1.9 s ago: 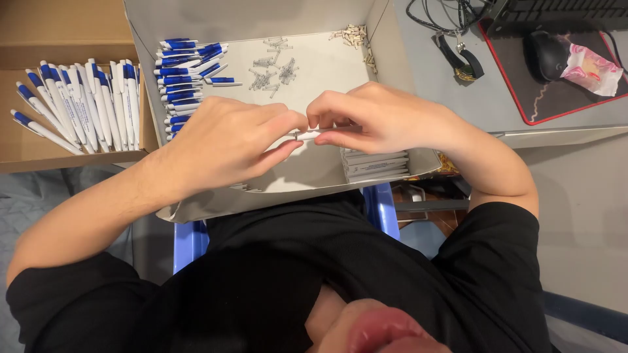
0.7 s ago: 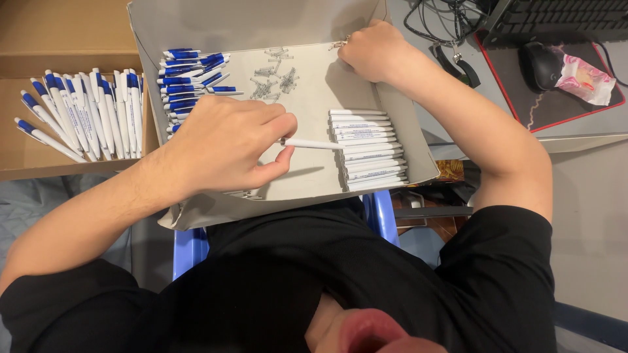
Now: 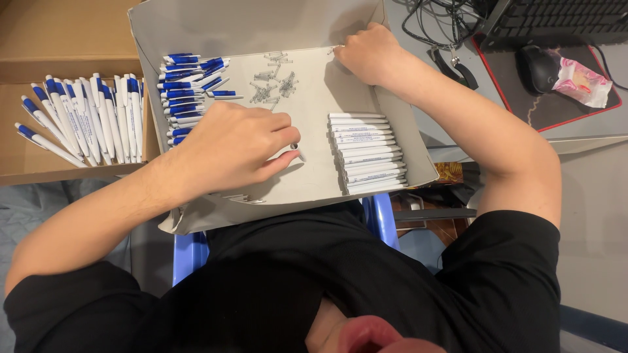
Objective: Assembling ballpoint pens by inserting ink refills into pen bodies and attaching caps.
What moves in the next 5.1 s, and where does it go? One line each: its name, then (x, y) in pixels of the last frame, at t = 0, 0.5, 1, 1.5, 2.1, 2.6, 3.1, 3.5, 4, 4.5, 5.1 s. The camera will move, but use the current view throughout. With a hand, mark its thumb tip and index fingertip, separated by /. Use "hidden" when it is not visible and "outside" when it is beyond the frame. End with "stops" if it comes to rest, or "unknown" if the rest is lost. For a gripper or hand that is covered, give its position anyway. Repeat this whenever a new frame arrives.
left hand: (296, 151)/(272, 147) (297, 148)/(278, 150) (298, 146)/(279, 148) (298, 151)/(288, 158) (296, 153)/(295, 158) (297, 154)/(292, 167) (297, 153)/(293, 162) (295, 154)/(292, 162) (293, 153)/(298, 158) (294, 153)/(288, 161) (293, 151)/(291, 160)
right hand: (368, 58)/(357, 62) (365, 62)/(355, 71) (345, 67)/(344, 63) (328, 121)/(322, 123) (309, 152)/(307, 156) (304, 161)/(307, 159) (303, 151)/(299, 153) (304, 150)/(301, 152) (303, 153)/(304, 152) (305, 154)/(304, 151) (305, 147)/(304, 146)

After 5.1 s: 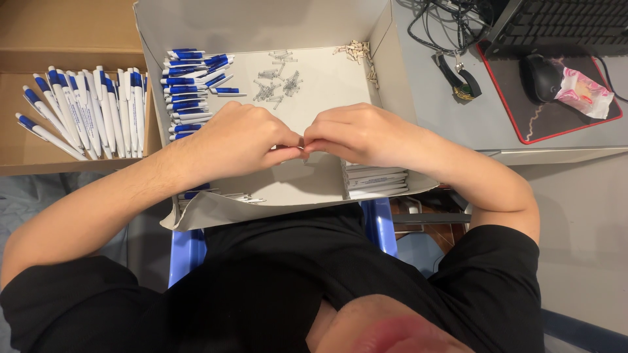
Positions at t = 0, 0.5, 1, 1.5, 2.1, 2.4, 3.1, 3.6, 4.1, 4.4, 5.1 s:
white pen barrel: (303, 154) (303, 153) (302, 154) (301, 159) (302, 160) (302, 162) (320, 194) (345, 188) (360, 178) (357, 161) (341, 175)
blue pen cap with white clip: (228, 91) (228, 91) (228, 91) (228, 91) (231, 94) (231, 97) (249, 134) (264, 193) (299, 197) (295, 186) (271, 177)
left hand: (295, 149)/(292, 158) (296, 150)/(288, 160) (296, 149)/(288, 159) (233, 72)/(218, 76) (225, 101)/(224, 91) (219, 100)/(225, 98) (250, 149)/(254, 141) (264, 203)/(272, 194) (298, 206)/(304, 196) (293, 193)/(302, 185) (272, 186)/(281, 177)
right hand: (308, 145)/(306, 144) (308, 148)/(308, 147) (305, 151)/(304, 150) (305, 158)/(299, 146) (306, 158)/(303, 150) (308, 162)/(308, 155) (317, 177)/(312, 182) (323, 189)/(318, 195) (339, 179)/(338, 184) (339, 162)/(331, 169) (324, 179)/(310, 179)

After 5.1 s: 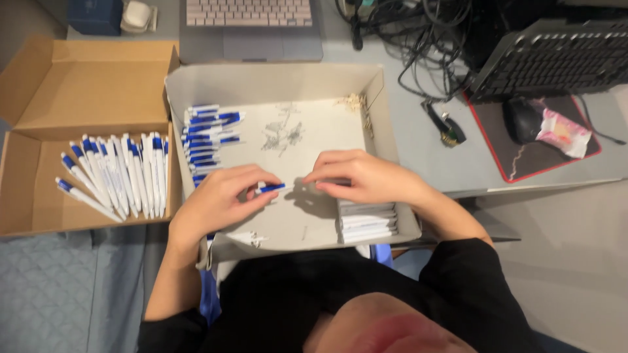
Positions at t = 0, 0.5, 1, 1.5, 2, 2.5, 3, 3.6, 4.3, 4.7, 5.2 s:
white pen barrel: (334, 182) (342, 156) (335, 160) (330, 162) (330, 163) (328, 164) (329, 166) (330, 168) (327, 171) (327, 167) (303, 158)
blue pen cap with white clip: (271, 187) (269, 162) (272, 164) (281, 162) (288, 161) (290, 163) (292, 167) (294, 170) (295, 171) (284, 169) (250, 166)
left hand: (273, 193)/(281, 185) (270, 167)/(275, 159) (274, 169)/(281, 162) (283, 168)/(286, 160) (291, 165)/(297, 156) (291, 165)/(298, 158) (294, 170)/(299, 163) (297, 174)/(297, 170) (299, 176)/(301, 170) (294, 174)/(300, 169) (261, 170)/(268, 163)
right hand: (318, 186)/(306, 187) (328, 158)/(310, 158) (321, 159)/(302, 159) (320, 161)/(301, 161) (321, 164)/(304, 161) (318, 162)/(302, 161) (318, 167)/(299, 155) (318, 171)/(317, 167) (316, 173)/(321, 173) (327, 174)/(317, 156) (345, 169)/(331, 158)

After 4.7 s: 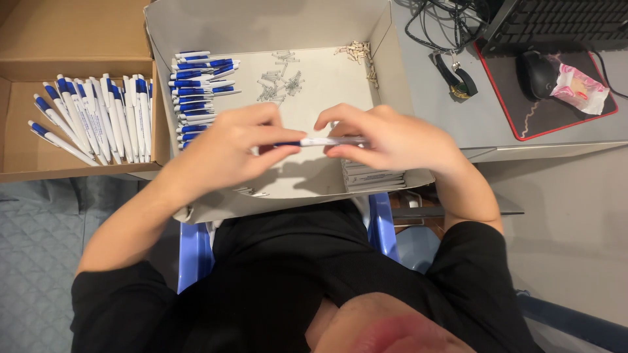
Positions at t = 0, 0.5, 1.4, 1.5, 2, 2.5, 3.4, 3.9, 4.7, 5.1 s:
white pen barrel: (332, 141) (307, 133) (320, 141) (319, 141) (317, 141) (317, 143) (319, 139) (320, 142) stops
blue pen cap with white clip: (286, 144) (249, 141) (268, 147) (268, 147) (269, 148) (269, 148) (270, 144) (272, 147) stops
left hand: (296, 148)/(303, 143) (261, 144)/(269, 136) (277, 152)/(286, 144) (276, 152)/(285, 144) (277, 153)/(286, 142) (279, 155)/(288, 143) (275, 144)/(284, 147) (278, 150)/(287, 146) (278, 153)/(287, 147) (279, 155)/(288, 147)
right hand: (332, 149)/(321, 130) (350, 146)/(335, 135) (346, 142)/(345, 143) (346, 142)/(346, 146) (346, 140)/(343, 150) (344, 136)/(350, 156) (351, 137)/(347, 138) (351, 138)/(348, 142) (349, 136)/(352, 150) (349, 136)/(357, 155)

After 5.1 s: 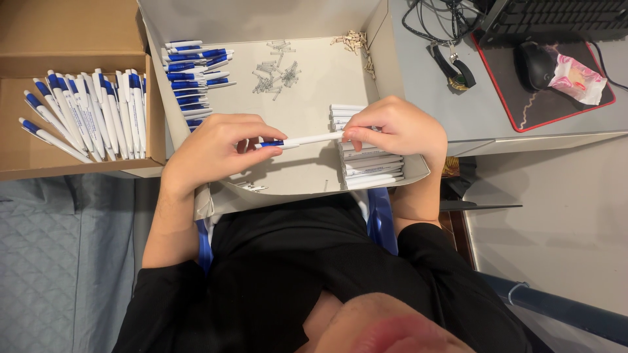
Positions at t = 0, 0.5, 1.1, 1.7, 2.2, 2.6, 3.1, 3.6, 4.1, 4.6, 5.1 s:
white pen barrel: (317, 138) (320, 136) (355, 125) (337, 144) (328, 147) (327, 148) (327, 151) (327, 159) stops
blue pen cap with white clip: (270, 144) (271, 143) (300, 128) (278, 153) (272, 158) (274, 159) (276, 160) (273, 163) (269, 167) stops
left hand: (277, 149)/(286, 141) (276, 152)/(282, 138) (228, 157)/(231, 146) (267, 166)/(269, 143) (263, 160)/(265, 151) (266, 164)/(265, 154) (269, 165)/(268, 160) (266, 164)/(269, 159) (260, 166)/(266, 149) (273, 179)/(271, 161) (272, 175)/(269, 162)
right hand: (347, 129)/(355, 148) (349, 127)/(355, 143) (388, 123)/(384, 126) (370, 139)/(369, 134) (358, 140)/(357, 139) (366, 139)/(359, 150) (370, 139)/(369, 166) (373, 148)/(382, 178) (364, 153)/(356, 156) (360, 148)/(362, 144) (356, 152)/(360, 147)

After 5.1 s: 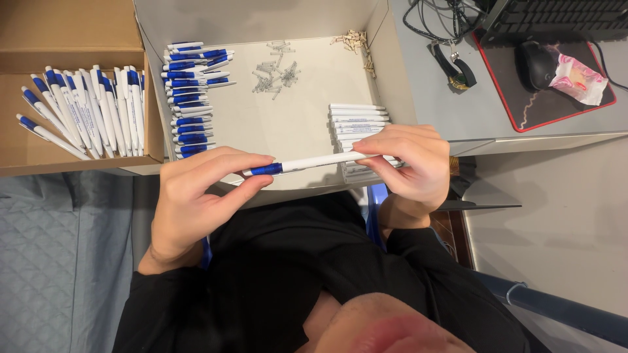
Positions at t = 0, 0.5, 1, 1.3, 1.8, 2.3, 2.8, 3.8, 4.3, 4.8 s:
right hand: (356, 153)/(360, 148) (356, 159)/(356, 153) (365, 157)/(369, 171) (369, 161)/(388, 171) (355, 155)/(351, 152) (353, 151)/(358, 146) (350, 152)/(353, 146) (357, 147)/(361, 159) (347, 154)/(350, 148) (346, 149)/(351, 145)

